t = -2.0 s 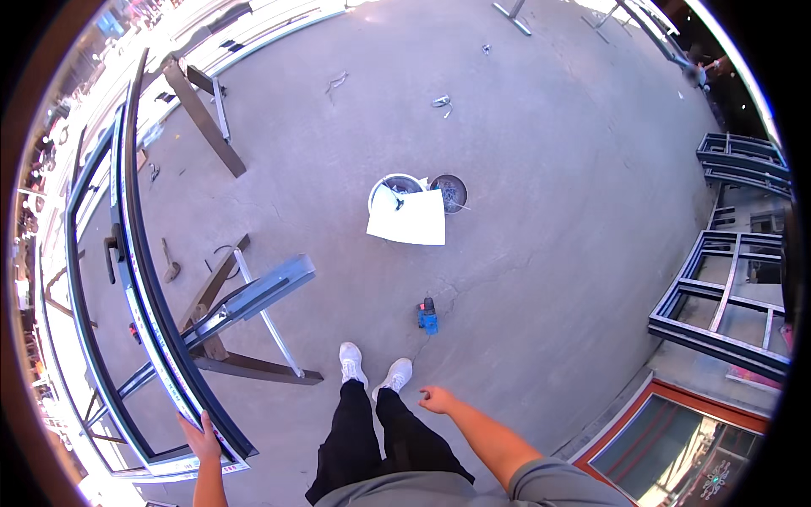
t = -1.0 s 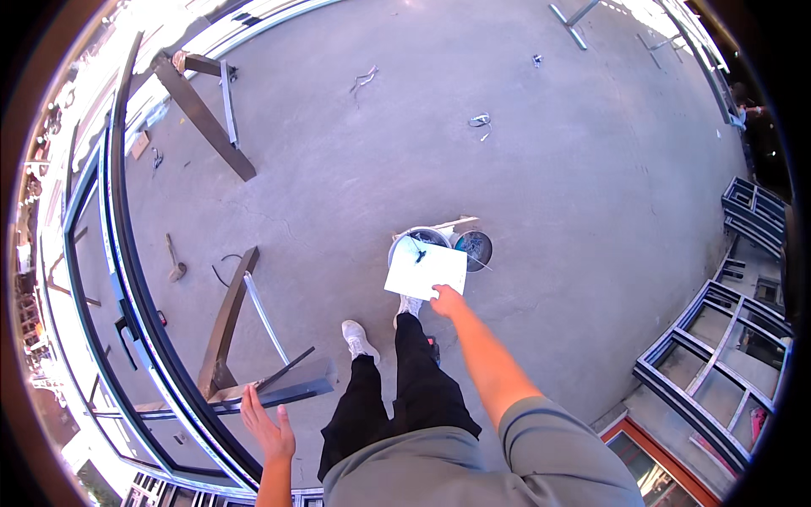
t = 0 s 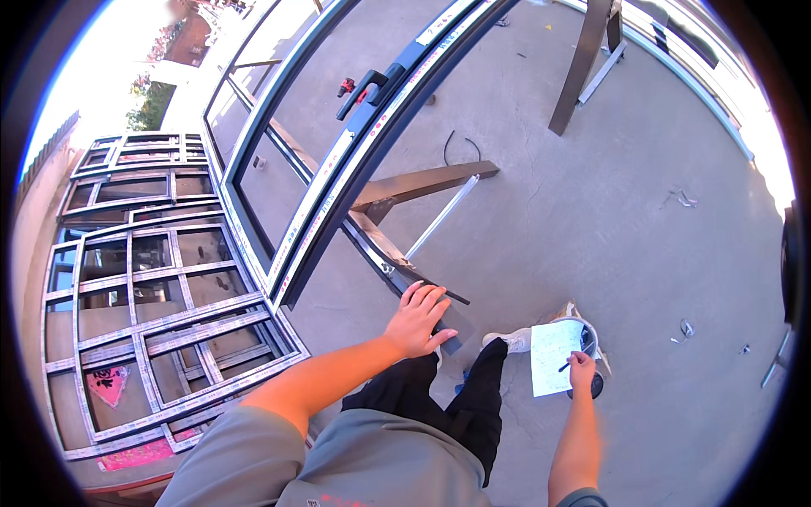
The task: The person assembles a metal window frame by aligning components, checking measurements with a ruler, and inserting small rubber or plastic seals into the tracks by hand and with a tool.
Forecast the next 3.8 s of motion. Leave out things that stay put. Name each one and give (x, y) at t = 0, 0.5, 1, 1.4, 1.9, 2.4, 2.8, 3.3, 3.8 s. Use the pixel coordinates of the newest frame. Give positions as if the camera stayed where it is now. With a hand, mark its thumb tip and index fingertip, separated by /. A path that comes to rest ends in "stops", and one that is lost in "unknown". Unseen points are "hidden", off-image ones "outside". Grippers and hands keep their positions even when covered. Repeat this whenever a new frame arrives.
small screwdriver with black and yellow handle: (568, 364) (571, 410) (574, 381) (578, 280) (594, 233) (606, 185) (537, 57) (411, 32) (419, 50)
left hand: (455, 333)/(448, 302) (458, 355)/(464, 305) (465, 352)/(474, 308) (468, 342)/(467, 311) (482, 326)/(475, 297) (492, 321)/(475, 303) (484, 267)/(469, 273) (464, 210)/(461, 220) (418, 187)/(419, 200)
right hand: (572, 355)/(571, 353) (565, 415)/(575, 402) (572, 383)/(577, 379) (569, 285)/(584, 296) (587, 248)/(591, 236) (602, 188)/(608, 191) (525, 71)/(543, 67) (413, 50)/(415, 40) (423, 62)/(425, 56)

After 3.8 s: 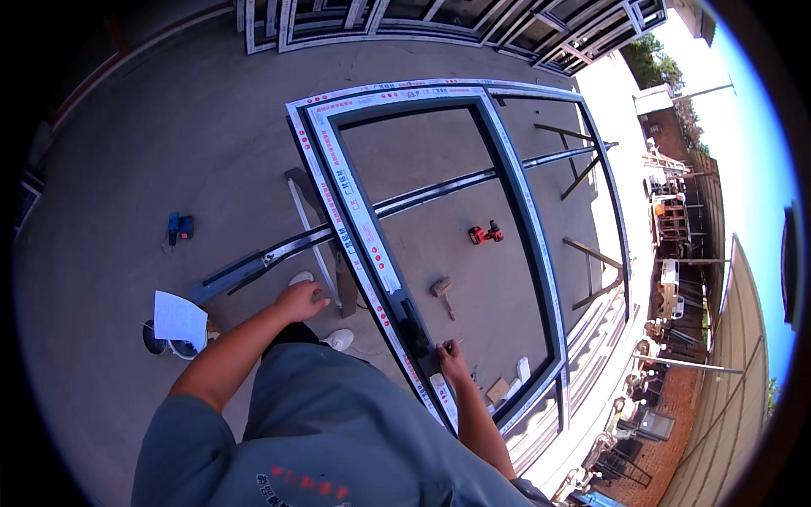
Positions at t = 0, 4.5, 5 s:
left hand: (327, 302)/(321, 291) (347, 193)/(334, 165) (349, 196)/(323, 151)

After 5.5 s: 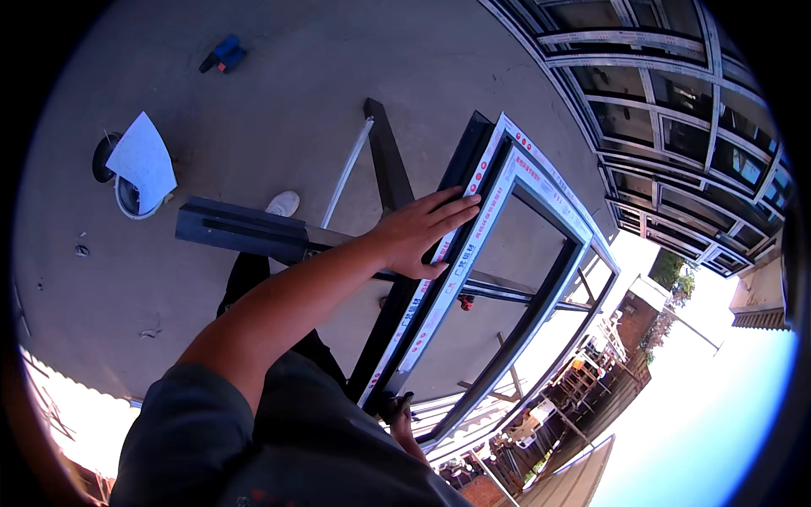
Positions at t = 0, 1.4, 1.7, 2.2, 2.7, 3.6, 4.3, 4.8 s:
small screwdriver with black and yellow handle: hidden (273, 472) (306, 462) (335, 452) (343, 453) (315, 463) (313, 464) (326, 464)
hinged metal window sash with black handle: (488, 304) (399, 436) (402, 444) (403, 455) (403, 460) (400, 458) (390, 449) (389, 452)
left hand: (441, 263)/(474, 207) (338, 433)/(364, 420) (343, 429)/(372, 419) (350, 433)/(378, 425) (355, 444)/(383, 434) (348, 439)/(376, 431) (350, 423)/(373, 416) (348, 429)/(372, 422)
right hand: (393, 400)/(389, 399) (279, 469)/(278, 470) (312, 460)/(310, 465) (337, 448)/(336, 457) (341, 445)/(342, 454) (323, 460)/(322, 467) (320, 462)/(318, 469) (333, 460)/(329, 469)

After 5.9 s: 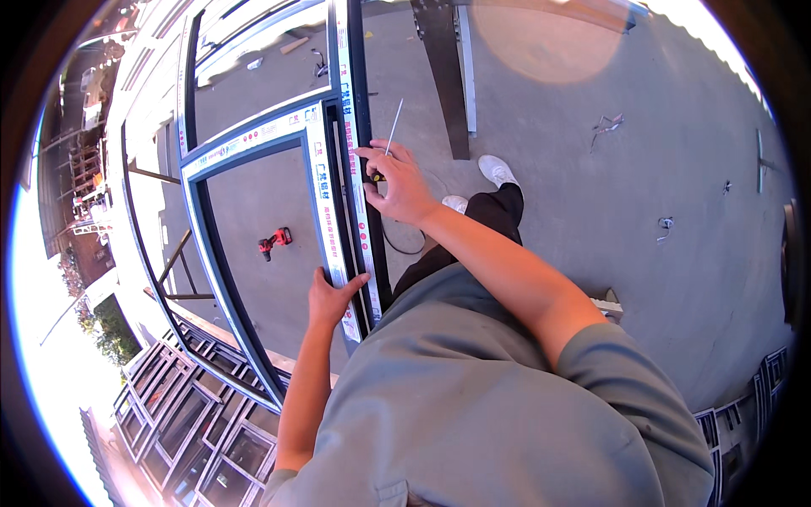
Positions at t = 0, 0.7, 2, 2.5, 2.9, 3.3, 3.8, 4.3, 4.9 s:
small screwdriver with black and yellow handle: (383, 162) (448, 167) (412, 86) (427, 93) (362, 125) (326, 116) (329, 88) (351, 90) (345, 94)
hinged metal window sash with black handle: (266, 260) (267, 243) (165, 323) (147, 299) (143, 297) (137, 304) (135, 303) (139, 306) (126, 327)
left hand: (365, 278)/(332, 277) (357, 279)/(328, 272) (102, 392)/(93, 383) (87, 369)/(81, 368) (80, 351)/(76, 356) (81, 364)/(77, 369) (83, 364)/(83, 372) (82, 359)/(86, 369) (82, 372)/(76, 389)
right hand: (370, 185)/(370, 171) (432, 183)/(433, 162) (403, 116)/(395, 104) (418, 112)/(412, 108) (360, 143)/(347, 124) (330, 133)/(313, 111) (335, 104)/(310, 84) (350, 102)/(331, 79) (335, 107)/(329, 91)

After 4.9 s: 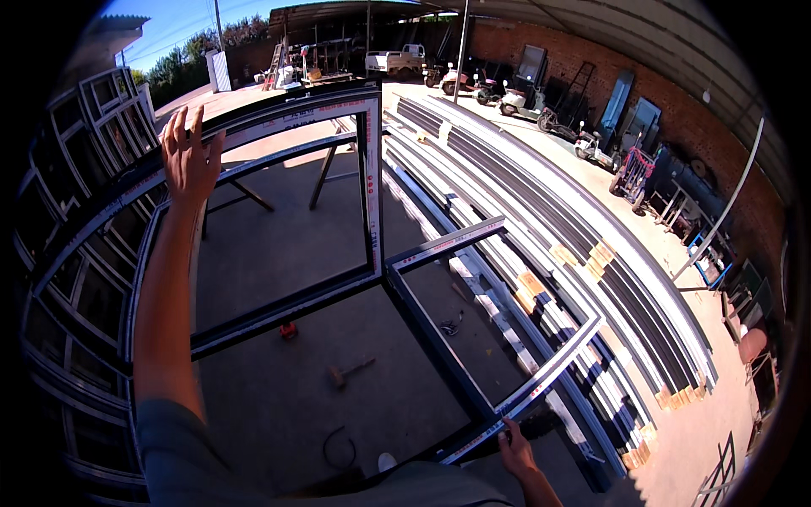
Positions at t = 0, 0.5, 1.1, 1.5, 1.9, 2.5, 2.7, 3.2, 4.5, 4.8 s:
small screwdriver with black and yellow handle: (508, 435) (466, 444) (474, 413) (451, 430) (444, 435) (439, 440) stops
hinged metal window sash with black handle: (253, 222) (177, 264) stops
left hand: (220, 133)/(203, 107) (445, 453)/(450, 437) (445, 459)/(421, 438) (452, 463)/(430, 440) (452, 463)/(432, 442) (451, 461)/(434, 447) (451, 461)/(434, 447) (453, 461)/(437, 448) stops
right hand: (501, 434)/(503, 422) (461, 446)/(458, 442) (478, 416)/(472, 408) (456, 430)/(450, 425) (451, 435)/(445, 432) (447, 437)/(440, 436) (449, 439)/(441, 437) (451, 443)/(436, 448) (446, 443)/(436, 436) (452, 437)/(433, 440)

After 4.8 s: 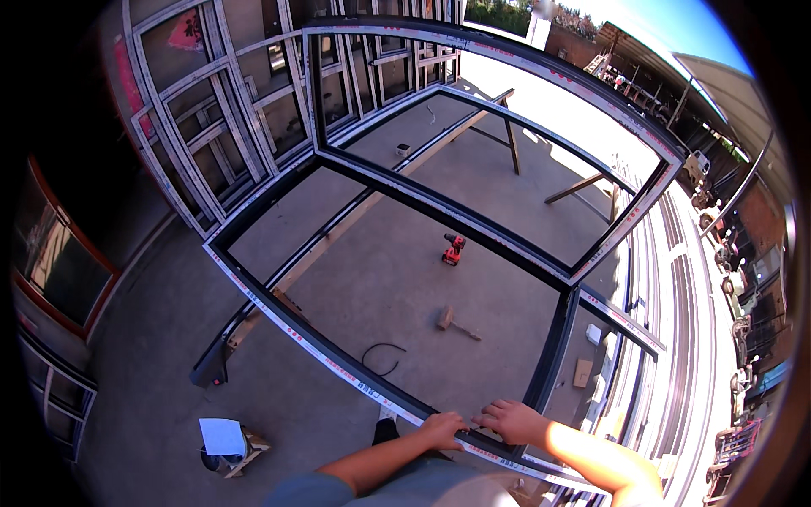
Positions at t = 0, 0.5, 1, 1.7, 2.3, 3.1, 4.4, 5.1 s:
small screwdriver with black and yellow handle: (479, 425) (470, 422) (482, 422) (484, 424) (482, 426) (479, 423) (452, 430) (307, 388)
left hand: (461, 449)/(466, 430) (461, 449)/(466, 432) (462, 449)/(466, 431) (463, 448)/(468, 430) (463, 450)/(469, 432) (462, 449)/(467, 432) (425, 439)/(426, 433) (292, 394)/(293, 388)
right hand: (491, 430)/(479, 417) (471, 426)/(473, 414) (489, 436)/(480, 421) (489, 427)/(478, 413) (482, 437)/(489, 432) (473, 429)/(483, 426) (442, 439)/(453, 413) (305, 394)/(307, 389)

